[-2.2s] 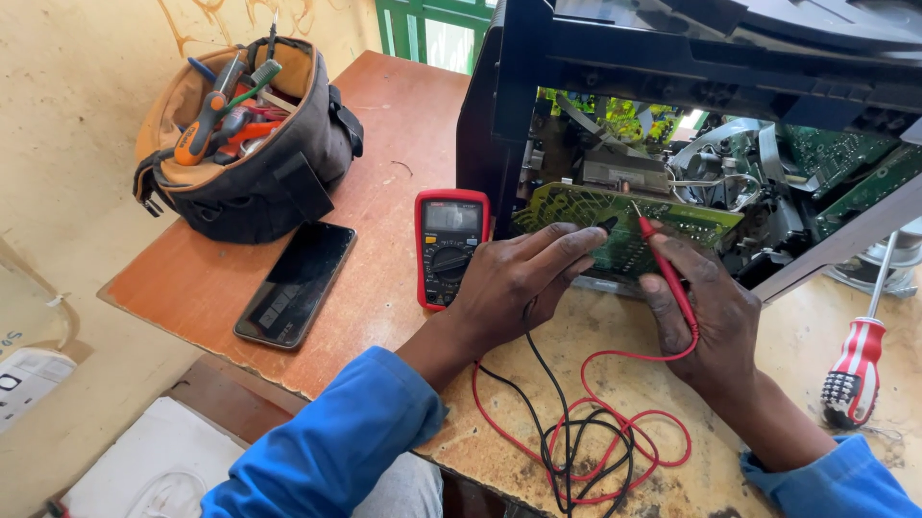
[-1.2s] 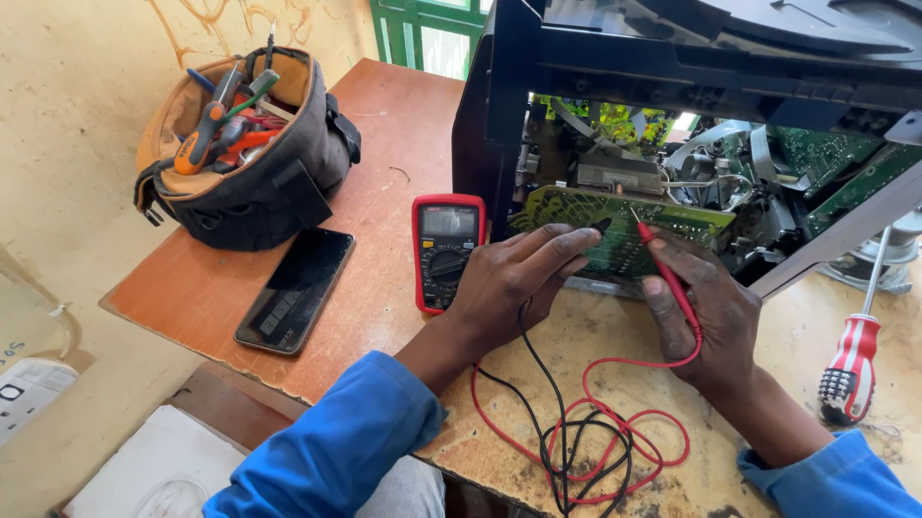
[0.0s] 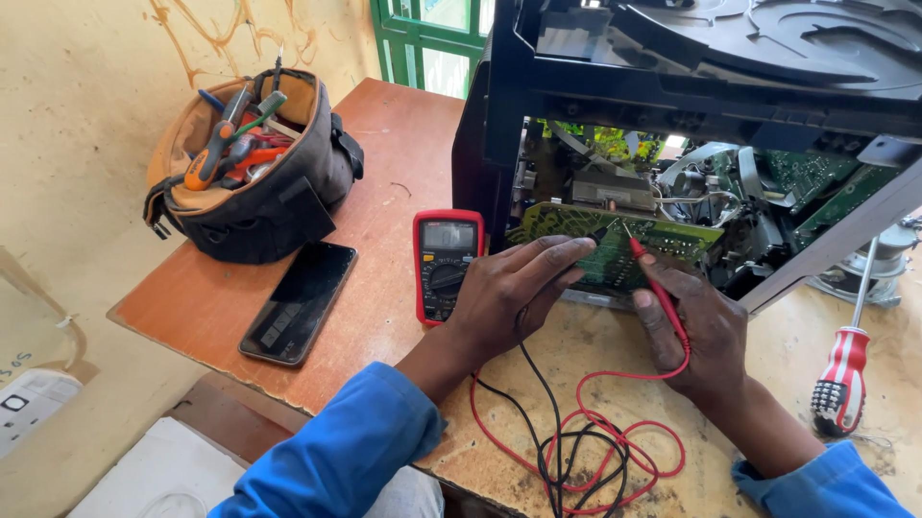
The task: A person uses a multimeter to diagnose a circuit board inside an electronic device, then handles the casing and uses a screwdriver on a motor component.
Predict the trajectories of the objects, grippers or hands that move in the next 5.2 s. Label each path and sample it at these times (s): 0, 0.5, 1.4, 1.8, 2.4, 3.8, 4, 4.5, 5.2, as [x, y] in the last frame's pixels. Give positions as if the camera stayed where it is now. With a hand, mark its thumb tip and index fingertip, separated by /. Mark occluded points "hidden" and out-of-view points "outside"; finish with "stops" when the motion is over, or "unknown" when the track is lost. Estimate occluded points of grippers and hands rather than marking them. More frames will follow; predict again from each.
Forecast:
red multimeter probe: [658, 289] [660, 289] [677, 285] [663, 289] [666, 284] [743, 318] stops
black multimeter probe: [586, 243] [585, 251] [598, 248] [576, 278] [574, 274] [637, 276] [638, 275] [636, 280] [634, 281]
left hand: [581, 271]/[597, 247] [577, 282]/[588, 253] [586, 284]/[601, 248] [585, 281]/[601, 250] [586, 282]/[603, 247] [644, 293]/[662, 264] [644, 292]/[664, 267] [641, 290]/[662, 270] [637, 290]/[659, 270]
right hand: [640, 295]/[645, 265] [642, 298]/[653, 266] [651, 289]/[665, 256] [649, 298]/[661, 258] [651, 298]/[663, 256] [712, 273]/[723, 259] [714, 274]/[719, 258] stops

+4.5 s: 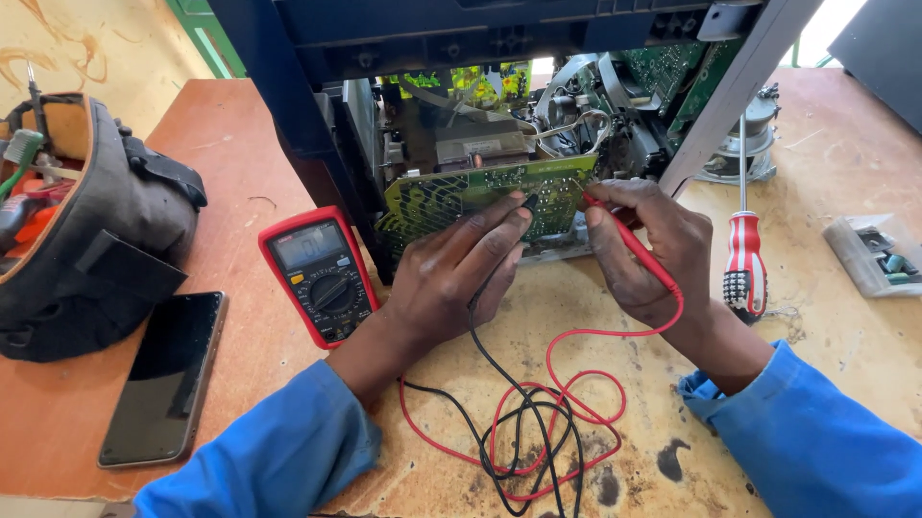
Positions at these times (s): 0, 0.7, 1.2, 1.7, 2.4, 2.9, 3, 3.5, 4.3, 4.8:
black multimeter probe: [516, 237] [515, 239] [515, 251] stops
left hand: [524, 247]/[538, 218] [521, 247]/[536, 219] [527, 259]/[538, 233] [523, 255]/[536, 227] [523, 254]/[537, 226] [524, 255]/[536, 228] [523, 255]/[535, 226] [521, 260]/[537, 235] stops
right hand: [595, 204]/[595, 188] [588, 205]/[591, 188] [595, 203]/[596, 191] [587, 211]/[590, 193] [582, 209]/[589, 193] [587, 205]/[590, 190] [589, 204]/[589, 192] [590, 213]/[590, 203] stops

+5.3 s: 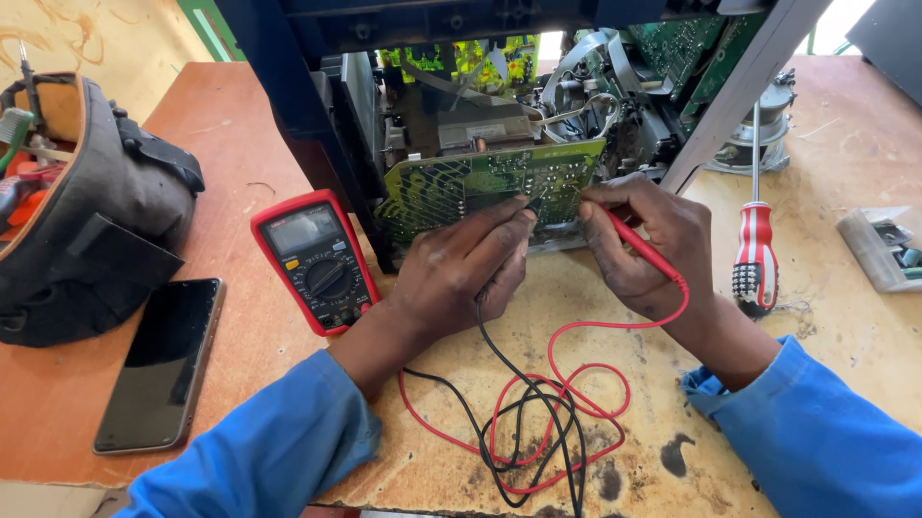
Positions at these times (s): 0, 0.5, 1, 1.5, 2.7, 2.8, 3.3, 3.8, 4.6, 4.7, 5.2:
black multimeter probe: [516, 245] [515, 251] [514, 252] [517, 253] [520, 257] [519, 257] [519, 257] [519, 255] [518, 254] [519, 255] [511, 284]
left hand: [526, 245]/[539, 225] [526, 251]/[536, 228] [527, 250]/[538, 229] [529, 253]/[536, 230] [530, 258]/[538, 230] [531, 257]/[537, 230] [529, 261]/[538, 231] [532, 257]/[537, 231] [534, 256]/[536, 228] [535, 255]/[536, 231] [528, 273]/[522, 269]
right hand: [586, 199]/[590, 190] [586, 208]/[588, 207] [585, 204]/[586, 198] [584, 202]/[586, 197] [581, 208]/[592, 198] [580, 209]/[592, 201] [577, 209]/[588, 204] [577, 210]/[587, 204] [575, 210]/[588, 203] [578, 210]/[588, 205] [570, 232]/[586, 211]

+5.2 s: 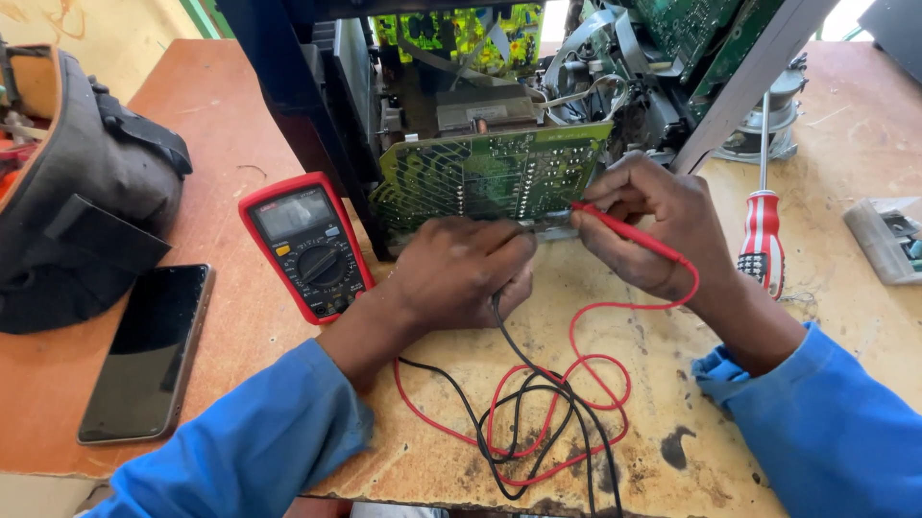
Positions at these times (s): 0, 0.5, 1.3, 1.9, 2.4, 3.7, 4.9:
red multimeter probe: [634, 235] [619, 229] [598, 236] [616, 229] [623, 221] [595, 209] [599, 230]
black multimeter probe: [511, 273] [511, 268] [516, 246] [518, 244] [512, 251] [470, 236] [477, 230]
left hand: [530, 262]/[523, 258] [526, 261]/[521, 241] [531, 243]/[521, 238] [528, 239]/[517, 227] [534, 242]/[526, 219] [491, 204]/[493, 192] [502, 206]/[500, 187]
right hand: [574, 219]/[591, 198] [573, 229]/[568, 215] [558, 239]/[558, 221] [570, 223]/[573, 205] [575, 216]/[576, 196] [576, 218]/[579, 168] [565, 215]/[547, 168]

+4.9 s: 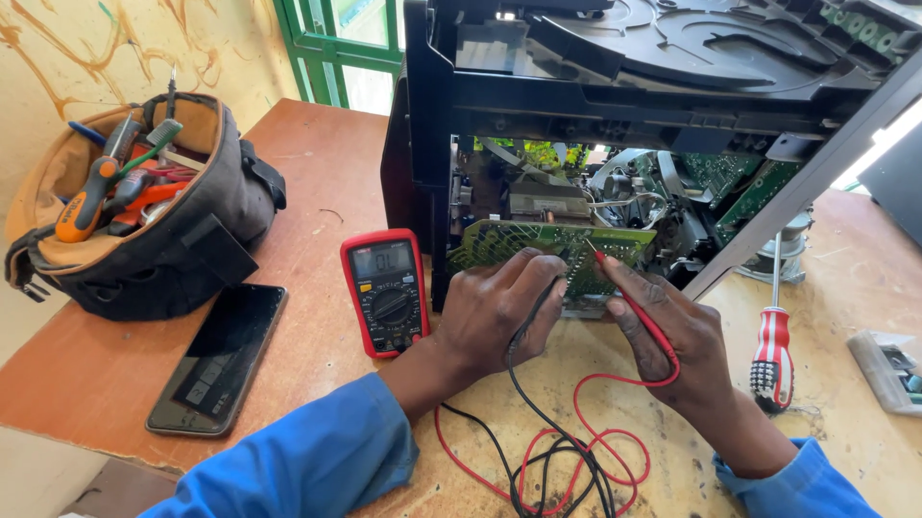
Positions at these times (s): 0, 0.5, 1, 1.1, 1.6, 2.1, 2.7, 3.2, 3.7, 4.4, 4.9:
right hand: [615, 301]/[605, 261] [612, 301]/[605, 264] [608, 302]/[600, 268] [607, 303]/[593, 273] [610, 308]/[597, 276] [621, 311]/[607, 275] [628, 306]/[624, 269] [620, 309]/[620, 261] [610, 310]/[616, 264] [610, 320]/[609, 260] [618, 313]/[610, 263]

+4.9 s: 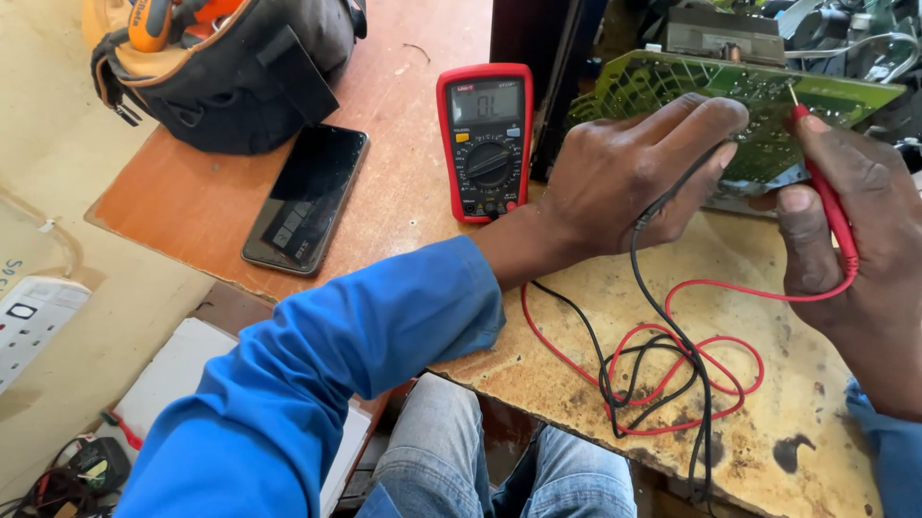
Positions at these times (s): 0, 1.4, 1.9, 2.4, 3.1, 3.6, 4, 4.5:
red multimeter probe: [828, 197] [831, 201] [839, 201] [828, 204] [891, 206] [872, 215] [871, 213] [849, 209]
black multimeter probe: [683, 178] [681, 183] [683, 179] [687, 166] [679, 201] [673, 196] [677, 196] [669, 201]
left hand: [727, 148]/[739, 122] [729, 147]/[739, 136] [737, 145]/[741, 136] [731, 137]/[732, 129] [727, 172]/[728, 167] [721, 170]/[717, 164] [724, 170]/[729, 162] [720, 166]/[722, 157]
right hand: [799, 195]/[811, 122] [801, 190]/[806, 127] [806, 190]/[814, 125] [795, 195]/[796, 134] [852, 173]/[852, 138] [832, 175]/[839, 143] [831, 178]/[840, 143] [813, 182]/[828, 147]

